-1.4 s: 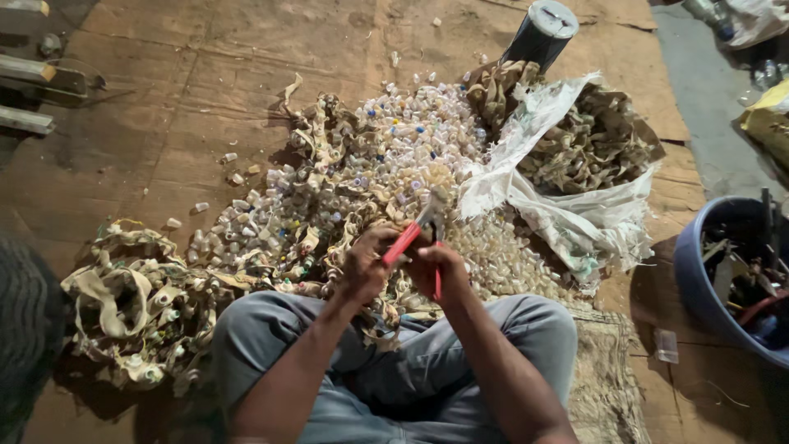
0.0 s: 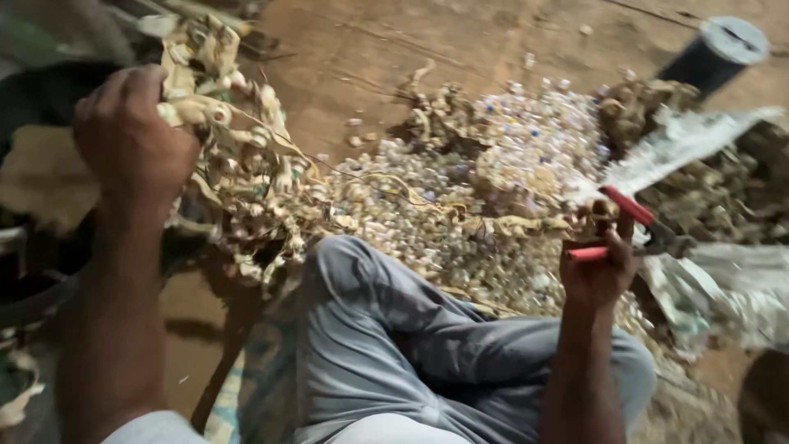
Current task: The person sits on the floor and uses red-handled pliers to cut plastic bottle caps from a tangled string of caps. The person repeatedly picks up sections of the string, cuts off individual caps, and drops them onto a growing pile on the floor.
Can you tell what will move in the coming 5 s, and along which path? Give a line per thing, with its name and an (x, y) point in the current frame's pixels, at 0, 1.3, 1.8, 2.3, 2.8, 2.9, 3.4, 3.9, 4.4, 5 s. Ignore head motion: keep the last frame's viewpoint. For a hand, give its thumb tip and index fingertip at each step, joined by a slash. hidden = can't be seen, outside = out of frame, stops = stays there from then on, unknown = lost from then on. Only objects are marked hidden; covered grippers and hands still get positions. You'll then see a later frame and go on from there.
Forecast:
red-handled pliers: (631, 234) (543, 208) (590, 209) (590, 168) (555, 169) (548, 165) (566, 192) (618, 155) (572, 101) (502, 200)
tangled string of bottle caps: (234, 160) (249, 217) (265, 218) (275, 202) (271, 212) (271, 213) (272, 213) (276, 208) (274, 211) (273, 217)
left hand: (158, 112)/(161, 92) (280, 236)/(255, 203) (470, 242)/(469, 215) (479, 216)/(487, 213) (488, 243)/(495, 235) (482, 251)/(488, 246) (481, 220)/(489, 233) (475, 259)/(466, 251) (497, 244)/(504, 249) (476, 211)/(481, 213)
right hand: (614, 237)/(621, 201) (544, 234)/(543, 207) (518, 247)/(511, 219) (545, 262)/(538, 239) (526, 246)/(520, 236) (522, 249)/(515, 252) (532, 265)/(535, 267) (577, 241)/(585, 210) (546, 232)/(544, 197) (506, 248)/(507, 249)

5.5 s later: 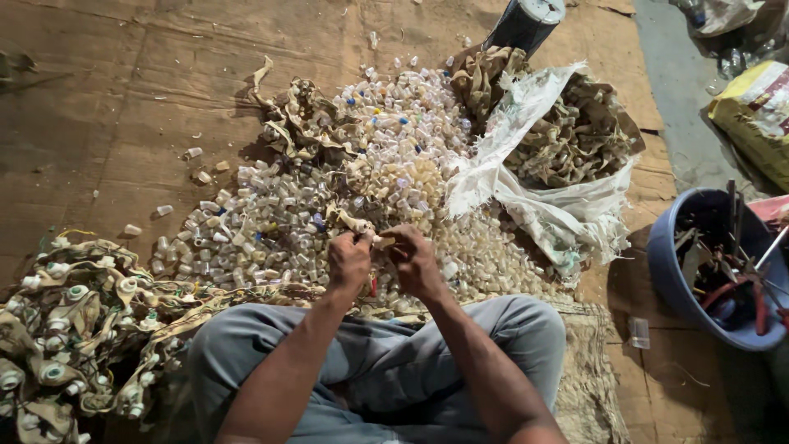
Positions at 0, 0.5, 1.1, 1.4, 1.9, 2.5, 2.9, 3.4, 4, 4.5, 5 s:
red-handled pliers: (376, 279) (376, 279) (376, 279) (388, 259) (384, 247) (397, 236) (449, 225) (364, 265) (364, 263) (361, 263) (399, 244)
left hand: (371, 231)/(364, 246) (367, 228)/(360, 242) (379, 239)/(366, 241) (366, 225)/(358, 229) (345, 216)/(338, 218) (326, 216)/(325, 219) (326, 197)/(318, 212) (315, 195)/(312, 201) (328, 198)/(300, 213) (313, 197)/(313, 210) (348, 213)/(353, 224)
right hand: (386, 245)/(384, 237) (410, 238)/(405, 222) (402, 229)/(397, 234) (400, 248)/(409, 235) (384, 252)/(388, 258) (378, 252)/(377, 268) (421, 255)/(420, 238) (382, 297)/(377, 288) (385, 288)/(380, 272) (365, 279)/(371, 278) (386, 247)/(377, 262)

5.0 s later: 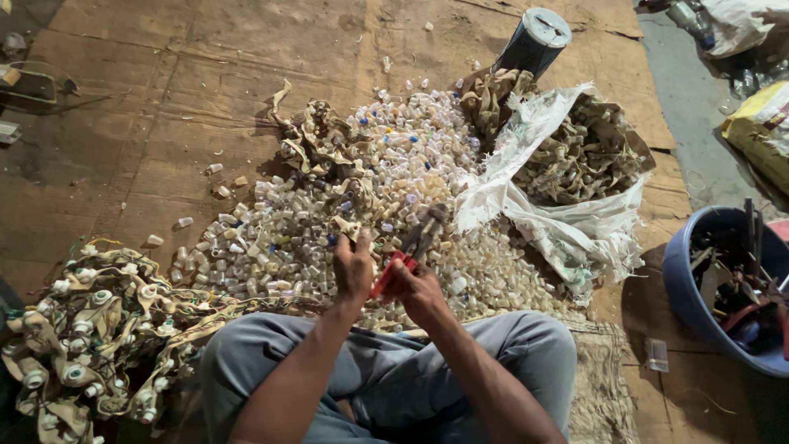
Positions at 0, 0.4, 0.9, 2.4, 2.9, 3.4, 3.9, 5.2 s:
red-handled pliers: (411, 250) (396, 258) (425, 244) (409, 263) (398, 289) (398, 289) (395, 270) (385, 267)
left hand: (362, 229)/(366, 240) (320, 224)/(325, 219) (345, 221)/(357, 225) (374, 236)/(369, 229) (399, 257)/(394, 256) (382, 244)/(358, 260) (357, 231)/(342, 247) (354, 227)/(346, 232)
right hand: (398, 262)/(389, 277) (391, 273)/(380, 269) (418, 280)/(409, 251) (413, 281)/(419, 252) (401, 257)/(395, 252) (422, 244)/(414, 238) (405, 287)/(414, 288) (395, 301)/(391, 295)

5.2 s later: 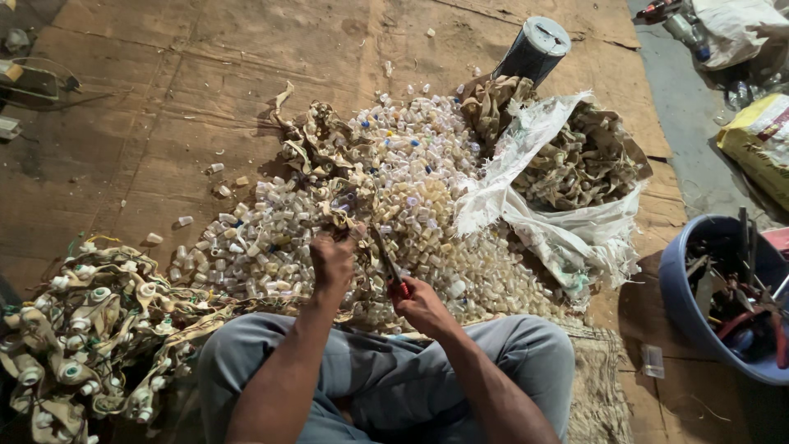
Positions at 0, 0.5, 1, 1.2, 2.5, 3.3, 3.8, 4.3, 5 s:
red-handled pliers: (390, 268) (388, 268) (390, 276) (400, 266) (414, 296) (414, 296) (414, 296) (414, 296) (401, 291)
left hand: (355, 229)/(346, 234) (354, 228)/(346, 236) (332, 222)/(333, 227) (348, 229)/(349, 237) (386, 256)/(387, 252) (396, 256)/(391, 239) (388, 254)/(385, 239) (392, 249)/(391, 244) (369, 234)/(371, 230)
right hand: (394, 304)/(391, 297) (396, 295)/(398, 274) (384, 290)/(387, 299) (395, 270)/(396, 288) (421, 248)/(431, 240) (405, 254)/(405, 246) (397, 260)/(394, 245) (406, 252)/(399, 251) (423, 283)/(428, 277)

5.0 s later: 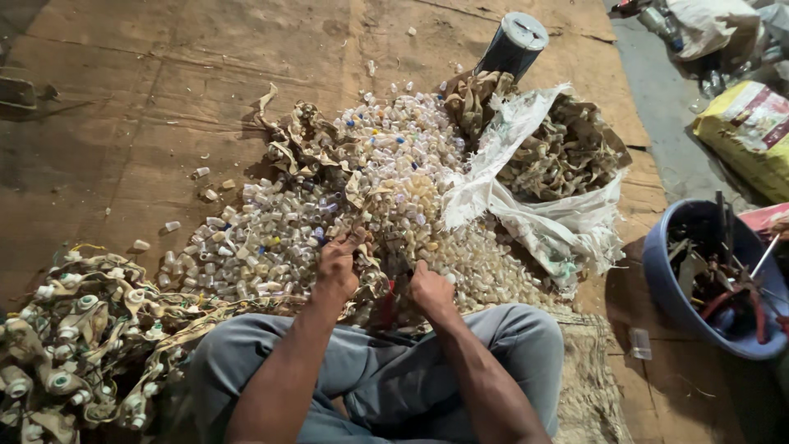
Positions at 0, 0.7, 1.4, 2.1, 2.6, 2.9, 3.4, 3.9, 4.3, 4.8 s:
red-handled pliers: (394, 284) (401, 243) (379, 261) (380, 261) (380, 264) (400, 250) (410, 258) (408, 289) stops
left hand: (361, 230)/(364, 227) (345, 211)/(349, 213) (351, 215)/(349, 215) (351, 217)/(349, 222) (350, 216)/(350, 217) (354, 226)/(347, 224) (342, 219)/(349, 215) (378, 244)/(382, 243) (385, 249)/(386, 240) (359, 228)/(359, 220)
right hand: (417, 278)/(422, 272) (411, 278)/(407, 269) (402, 290)/(394, 279) (401, 285)/(397, 257) (383, 282)/(383, 285) (398, 258)/(393, 274) (403, 270)/(403, 272) (403, 245)/(397, 242) (386, 266)/(396, 269) (416, 242)/(408, 259)

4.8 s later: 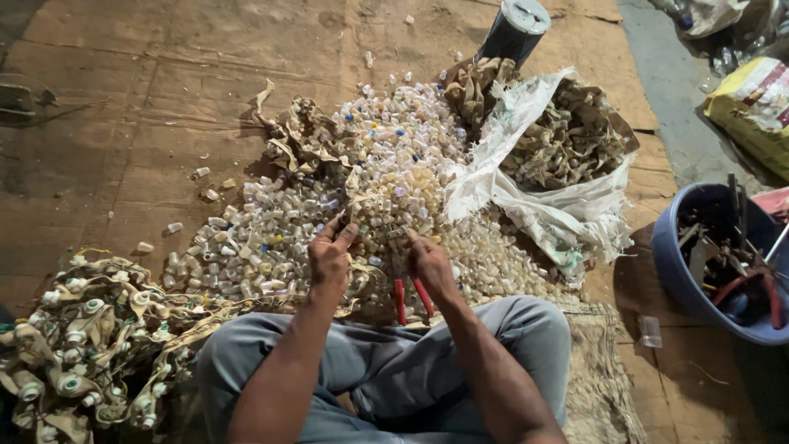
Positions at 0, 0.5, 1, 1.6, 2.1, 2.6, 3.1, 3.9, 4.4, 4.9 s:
red-handled pliers: (404, 274) (396, 276) (404, 247) (406, 248) (412, 235) (413, 244) (379, 280) (388, 271) stops
left hand: (354, 223)/(354, 216) (348, 226)/(346, 218) (348, 227)/(345, 215) (357, 231)/(344, 215) (354, 230)/(344, 222) (344, 228)/(330, 219) (353, 229)/(341, 218) (367, 235)/(359, 226) (363, 238)/(353, 224) (359, 235)/(351, 221)
right hand: (412, 235)/(405, 253) (408, 286)/(414, 290) (408, 279)/(401, 277) (401, 282)/(396, 271) (398, 278)/(394, 259) (398, 275)/(396, 264) (381, 316)/(371, 311) (394, 308)/(391, 304) (398, 298)/(394, 291) (382, 290)/(393, 284)

